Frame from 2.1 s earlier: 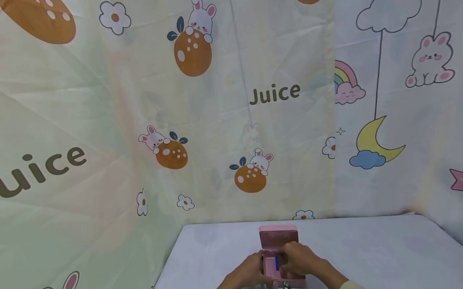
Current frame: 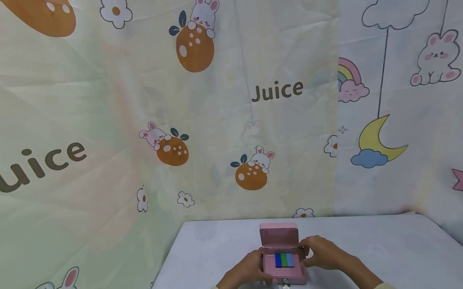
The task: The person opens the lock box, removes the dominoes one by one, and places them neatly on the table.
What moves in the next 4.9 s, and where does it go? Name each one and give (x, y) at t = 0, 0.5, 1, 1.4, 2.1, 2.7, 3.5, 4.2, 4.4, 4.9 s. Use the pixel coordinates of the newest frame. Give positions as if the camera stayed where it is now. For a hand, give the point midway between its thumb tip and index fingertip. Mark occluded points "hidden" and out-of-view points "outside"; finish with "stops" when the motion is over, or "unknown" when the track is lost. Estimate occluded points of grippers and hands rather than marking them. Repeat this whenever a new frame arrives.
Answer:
dark brown domino: (302, 254) (305, 255) (310, 259) (310, 262) (311, 266) (311, 266) (311, 268) stops
right hand: (302, 260) (307, 262) (313, 266) (312, 268) (313, 271) (313, 272) (313, 273) (311, 267) (310, 264) (300, 262)

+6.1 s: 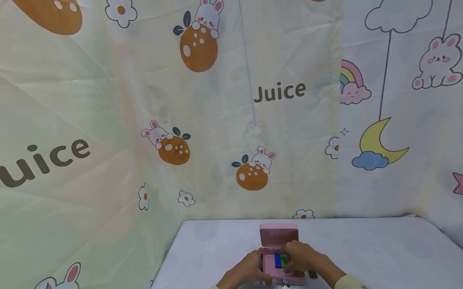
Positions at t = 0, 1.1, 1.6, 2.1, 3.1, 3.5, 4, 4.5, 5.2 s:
dark blue domino: (278, 260) (278, 261) (276, 262) (271, 264) (267, 263) stops
right hand: (284, 267) (281, 267) (279, 266) (273, 268) (268, 267) stops

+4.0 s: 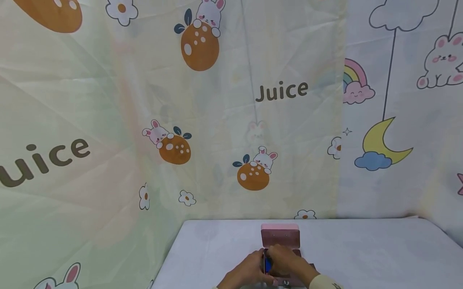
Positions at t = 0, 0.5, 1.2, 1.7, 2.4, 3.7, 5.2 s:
dark blue domino: (268, 264) (267, 264) (267, 264) (267, 263) (270, 262) (276, 263) (288, 262)
right hand: (269, 271) (268, 271) (268, 271) (268, 270) (269, 270) (273, 268) (289, 268)

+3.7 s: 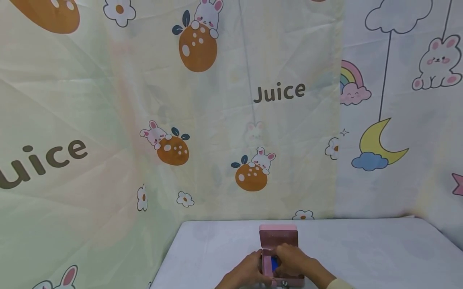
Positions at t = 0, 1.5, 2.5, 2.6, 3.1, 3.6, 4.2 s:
dark blue domino: (274, 263) (286, 263) (293, 260) (294, 260) (299, 259) (306, 258) (316, 263)
right hand: (272, 268) (288, 269) (294, 266) (294, 265) (299, 264) (308, 265) (317, 270)

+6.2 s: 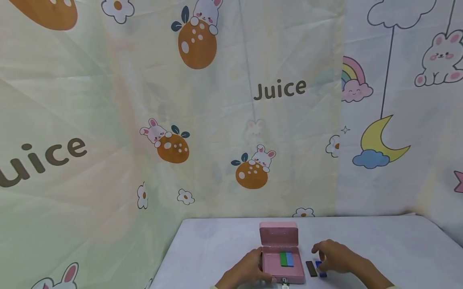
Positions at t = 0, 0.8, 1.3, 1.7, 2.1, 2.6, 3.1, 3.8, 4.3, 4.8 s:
light blue domino: (289, 258) (289, 258) (289, 258) (289, 259) (287, 260) (284, 262) (278, 263) (271, 264) stops
green domino: (284, 258) (284, 258) (284, 258) (284, 258) (282, 260) (279, 262) (273, 265) (266, 265) stops
right hand: (317, 266) (292, 259) (289, 263) (290, 266) (289, 264) (282, 267) (276, 270) (268, 268) stops

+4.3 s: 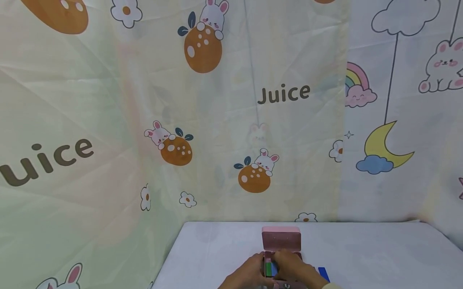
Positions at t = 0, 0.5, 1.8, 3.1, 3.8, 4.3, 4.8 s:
light blue domino: (273, 269) (274, 269) (270, 268) (277, 266) (284, 267) (288, 267) (292, 267)
right hand: (271, 274) (272, 273) (269, 275) (276, 274) (285, 272) (285, 273) (292, 274)

